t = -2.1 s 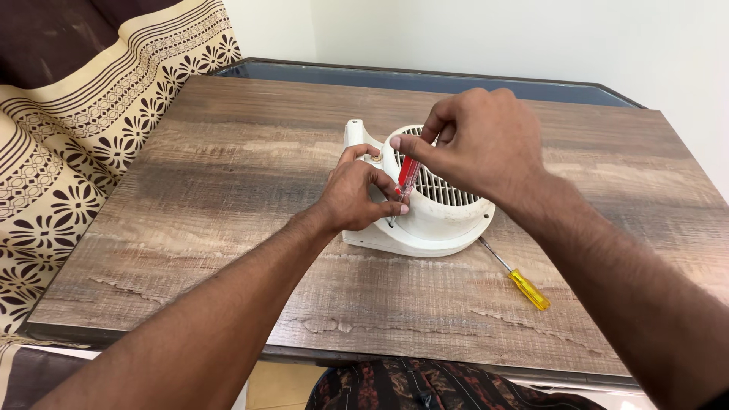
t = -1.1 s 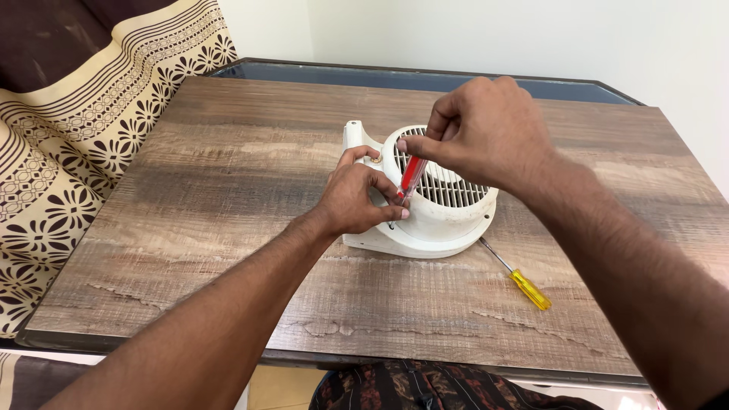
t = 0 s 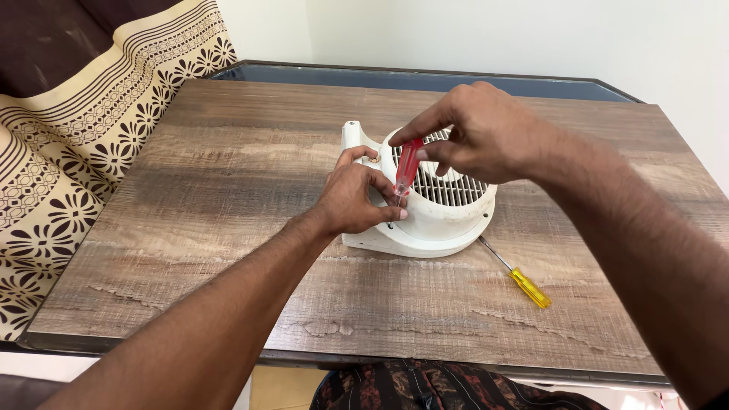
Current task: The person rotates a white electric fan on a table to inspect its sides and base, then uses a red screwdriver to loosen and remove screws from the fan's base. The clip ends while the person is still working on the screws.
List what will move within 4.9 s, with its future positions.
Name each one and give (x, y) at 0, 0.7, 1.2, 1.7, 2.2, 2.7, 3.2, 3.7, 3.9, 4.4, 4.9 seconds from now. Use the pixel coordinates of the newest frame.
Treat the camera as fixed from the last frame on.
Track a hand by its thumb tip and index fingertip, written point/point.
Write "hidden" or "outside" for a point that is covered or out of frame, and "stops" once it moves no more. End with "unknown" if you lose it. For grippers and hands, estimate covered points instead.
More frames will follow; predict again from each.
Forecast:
right hand: (422, 156)/(404, 145) (405, 138)/(445, 141) (424, 151)/(406, 139) (406, 144)/(442, 142) (429, 157)/(401, 143) (406, 153)/(427, 142) (421, 159)/(387, 138) (397, 150)/(428, 137) (396, 152)/(425, 139) (407, 154)/(406, 142) (414, 160)/(390, 128)

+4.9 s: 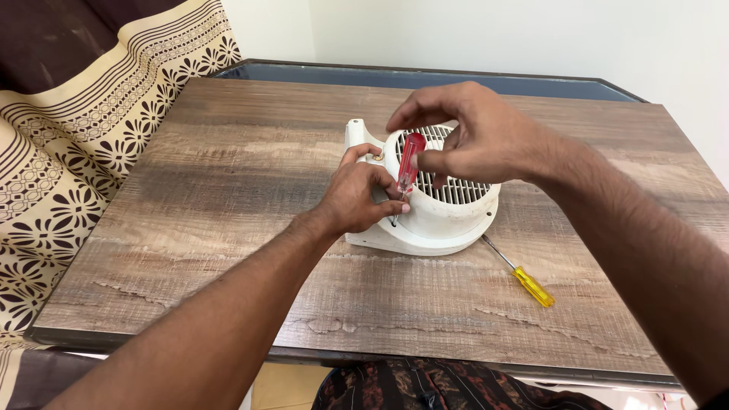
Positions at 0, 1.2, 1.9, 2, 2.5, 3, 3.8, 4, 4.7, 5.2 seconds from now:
red-handled screwdriver: (406, 180) (414, 182) (419, 171) (416, 173) (412, 178) (408, 182) (408, 186) (401, 187) (411, 185) (409, 189)
left hand: (408, 213)/(395, 203) (380, 168)/(382, 144) (370, 161)/(342, 129) (370, 160)/(343, 127) (372, 160)/(345, 130) (373, 158)/(346, 128) (367, 162)/(343, 138) (372, 161)/(345, 136) (373, 163)/(345, 140) (402, 217)/(398, 205)
right hand: (420, 158)/(395, 126) (438, 160)/(405, 154) (427, 145)/(431, 123) (427, 147)/(428, 128) (424, 156)/(426, 138) (415, 165)/(420, 147) (421, 173)/(417, 151) (405, 174)/(401, 154) (417, 175)/(419, 157) (429, 180)/(405, 167)

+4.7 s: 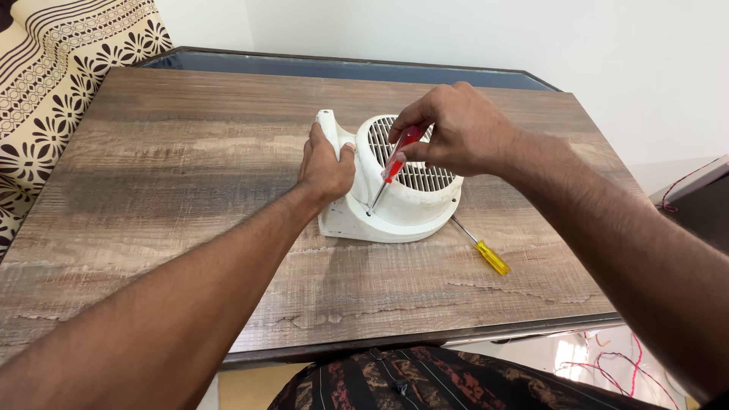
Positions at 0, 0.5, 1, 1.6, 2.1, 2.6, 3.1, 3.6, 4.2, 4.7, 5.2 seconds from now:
left hand: (347, 150)/(314, 128) (384, 202)/(378, 191) (388, 203)/(373, 193) (389, 201)/(367, 194) (390, 206)/(371, 189) (392, 200)/(379, 191) (392, 201)/(369, 195) (394, 203)/(374, 190) (394, 199)/(376, 188) (398, 202)/(369, 195) (400, 205)/(371, 195)
right hand: (400, 158)/(399, 140) (413, 163)/(388, 151) (404, 147)/(383, 109) (381, 141)/(407, 131) (395, 144)/(395, 128) (414, 151)/(399, 155) (377, 140)/(404, 122) (398, 144)/(389, 125) (427, 150)/(391, 105) (385, 152)/(402, 129) (397, 146)/(400, 125)

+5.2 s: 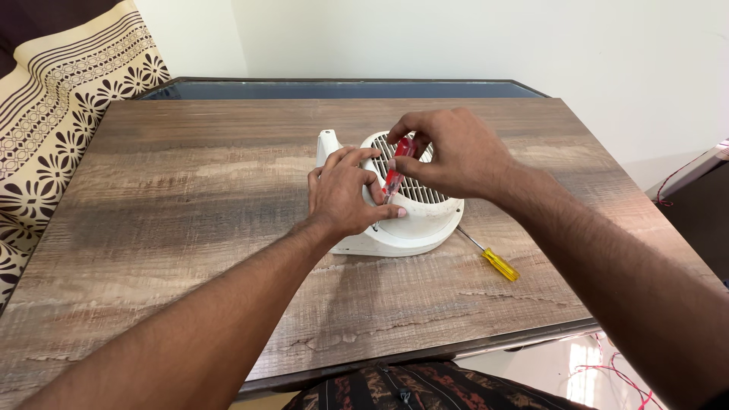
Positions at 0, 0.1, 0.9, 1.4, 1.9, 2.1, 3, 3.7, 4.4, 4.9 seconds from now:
red-handled screwdriver: (391, 183) (399, 177) (418, 129) (434, 159) (436, 174) (432, 168) (384, 181) (373, 186) (374, 196) (373, 194)
left hand: (404, 222)/(374, 213) (401, 221)/(377, 211) (390, 141)/(375, 143) (421, 153)/(426, 141) (407, 187)/(411, 175) (355, 197)/(354, 175) (359, 247)/(354, 229) (356, 243)/(353, 234) (372, 237)/(362, 223) (367, 238)/(357, 225)
right hand: (399, 165)/(400, 143) (406, 161)/(407, 135) (462, 128)/(461, 119) (444, 200)/(442, 179) (451, 210)/(448, 194) (463, 184)/(449, 174) (388, 166)/(400, 160) (374, 177)/(389, 165) (379, 197)/(376, 181) (373, 173)/(373, 150)

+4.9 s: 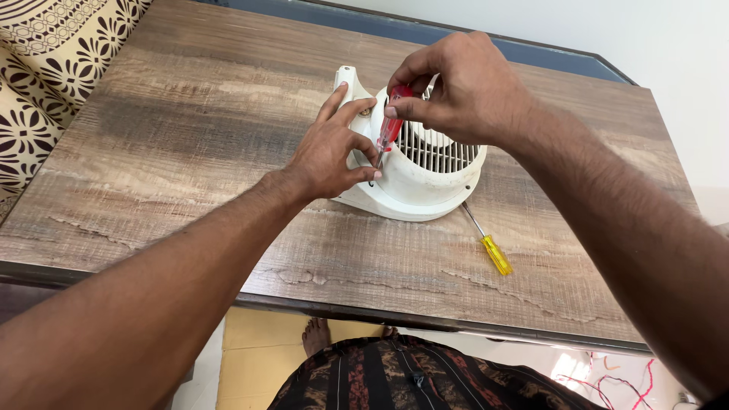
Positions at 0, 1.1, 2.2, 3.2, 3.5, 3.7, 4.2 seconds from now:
right hand: (391, 112)/(398, 90) (421, 127)/(379, 108) (423, 117)/(395, 107) (406, 117)/(387, 109) (422, 120)/(397, 98) (395, 109)/(401, 90) (387, 117)/(394, 101)

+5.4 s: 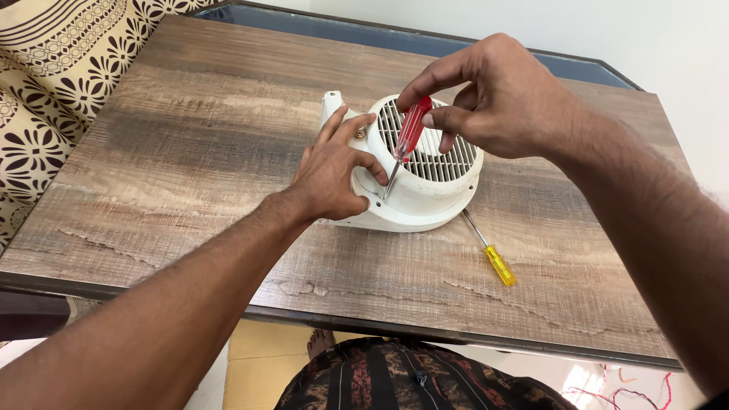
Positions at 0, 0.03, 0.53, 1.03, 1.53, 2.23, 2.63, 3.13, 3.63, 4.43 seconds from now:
red-handled screwdriver: (403, 150) (403, 150) (398, 158) (390, 160) (393, 160) (399, 161) (398, 159) (396, 155) (400, 161) (404, 157)
left hand: (353, 208)/(377, 189) (353, 208)/(377, 189) (353, 206)/(373, 192) (364, 207)/(376, 190) (383, 205)/(378, 192) (384, 209)/(381, 192) (385, 208)/(381, 190) (386, 205)/(380, 190) (390, 206)/(383, 193) (391, 203)/(385, 193)
right hand: (430, 116)/(406, 102) (429, 118)/(405, 102) (421, 131)/(399, 116) (401, 139)/(388, 118) (415, 147)/(385, 125) (413, 138)/(406, 121) (422, 137)/(398, 136) (409, 105)/(435, 103) (407, 133)/(421, 127) (408, 131)/(396, 101)

